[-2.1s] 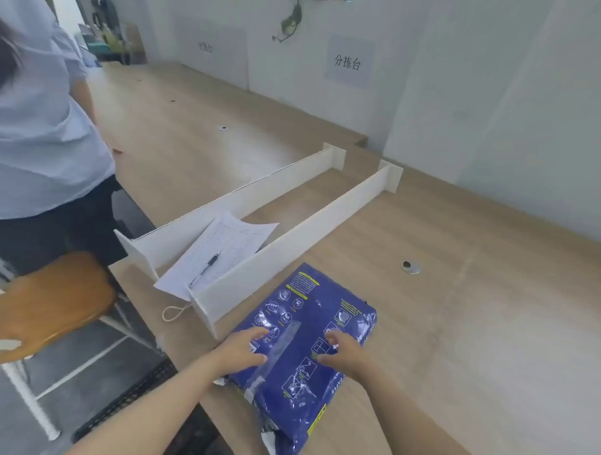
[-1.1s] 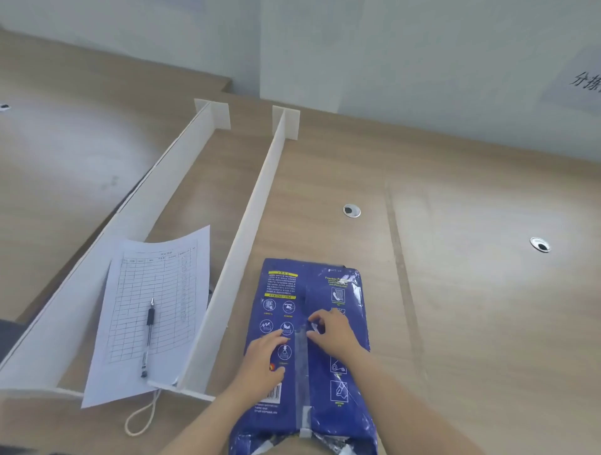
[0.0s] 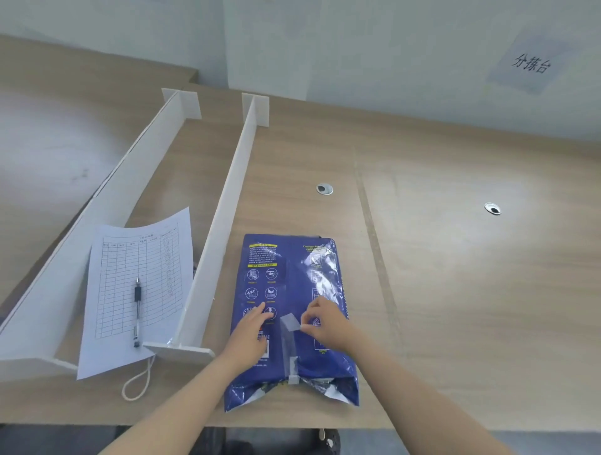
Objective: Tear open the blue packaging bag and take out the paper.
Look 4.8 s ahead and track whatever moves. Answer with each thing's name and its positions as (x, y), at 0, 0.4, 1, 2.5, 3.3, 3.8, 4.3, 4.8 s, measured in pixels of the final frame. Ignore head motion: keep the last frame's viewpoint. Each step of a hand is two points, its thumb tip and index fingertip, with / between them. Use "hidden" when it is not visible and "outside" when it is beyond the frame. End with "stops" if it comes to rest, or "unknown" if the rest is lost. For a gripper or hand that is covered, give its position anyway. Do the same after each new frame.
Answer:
clear tape strip: (290, 342) (299, 358) (323, 402) (295, 422) stops
stack of white paper: hidden hidden hidden (314, 354) (314, 354) (319, 338) (321, 336) (315, 326)
left hand: (262, 333)/(272, 307) (266, 339)/(273, 312) (266, 348)/(272, 316) (273, 371)/(281, 326) (228, 334)/(237, 334) (263, 425)/(272, 358) (266, 396)/(267, 356) (241, 382)/(241, 377)
right hand: (301, 323)/(300, 323) (318, 374)/(317, 378) (364, 434)/(367, 438) (331, 334)/(317, 326) (357, 369)/(346, 352) (323, 366)/(313, 334) (318, 359)/(308, 332) (309, 395)/(307, 354)

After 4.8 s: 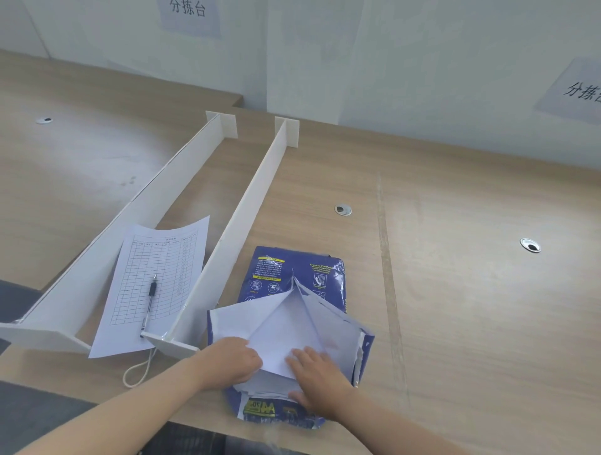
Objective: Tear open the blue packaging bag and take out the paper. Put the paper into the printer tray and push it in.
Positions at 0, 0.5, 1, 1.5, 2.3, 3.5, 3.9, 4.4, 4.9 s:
stack of white paper: (285, 338) (271, 335) (245, 325) (243, 295) outside outside outside outside outside
left hand: (229, 389)/(229, 383) (237, 327)/(244, 346) (245, 327)/(251, 339) (261, 299)/(276, 290) outside outside outside outside outside
right hand: (292, 414)/(298, 371) (330, 422)/(302, 373) (335, 371)/(301, 336) (363, 277)/(322, 264) outside outside outside outside outside

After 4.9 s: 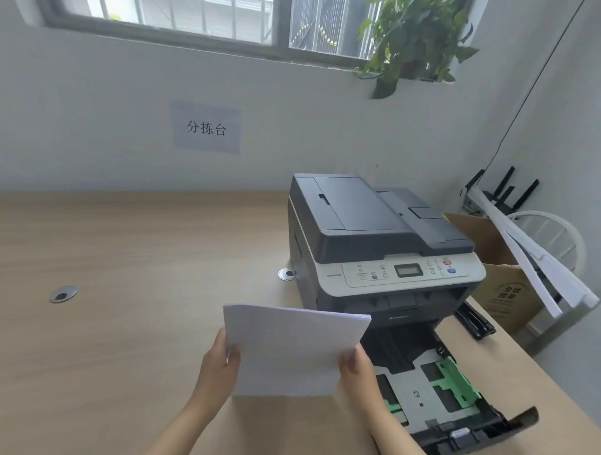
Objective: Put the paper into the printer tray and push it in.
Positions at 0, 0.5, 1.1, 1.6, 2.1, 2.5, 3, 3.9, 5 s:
stack of white paper: (291, 351) (286, 326) (397, 356) (453, 415) (435, 396) (434, 393) (419, 378) (410, 374) (414, 371)
black printer paper tray: (432, 394) (432, 394) (432, 394) (432, 394) (432, 394) (432, 394) (432, 394) (432, 394) (419, 392)
left hand: (235, 347)/(249, 333) (225, 326)/(246, 313) (336, 324)/(352, 315) (391, 391)/(396, 398) (380, 381)/(384, 370) (381, 379)/(375, 364) (367, 359)/(356, 342) (370, 390)/(367, 362) (372, 402)/(382, 407)
right hand: (340, 357)/(329, 345) (336, 333)/(328, 334) (452, 342)/(447, 324) (486, 391)/(482, 390) (459, 368)/(444, 360) (459, 366)/(446, 354) (441, 352)/(429, 337) (464, 423)/(443, 394) (465, 378)/(458, 382)

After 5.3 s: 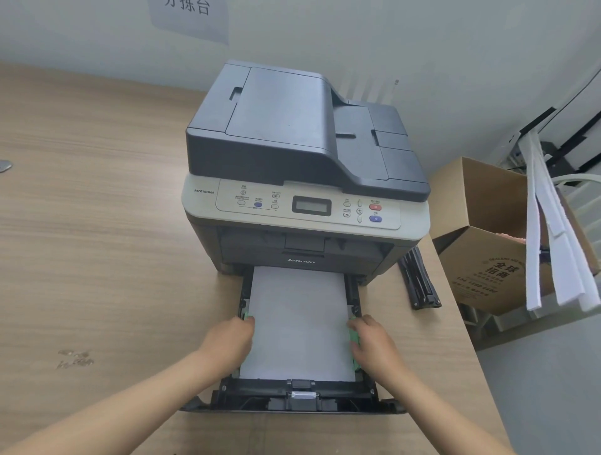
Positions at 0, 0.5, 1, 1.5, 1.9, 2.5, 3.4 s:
black printer paper tray: (300, 343) (298, 345) (296, 314) (297, 289) (297, 282) (297, 274) (297, 275)
left hand: (247, 334)/(246, 328) (262, 411)/(289, 385) (239, 360)/(246, 344) (223, 300)/(202, 261) (229, 279)/(211, 233) (229, 271)/(213, 248) (208, 267)/(199, 237)
right hand: (355, 337)/(347, 322) (318, 411)/(297, 379) (331, 370)/(325, 342) (362, 310)/(393, 274) (360, 292)/(381, 255) (361, 283)/(380, 262) (368, 281)/(387, 261)

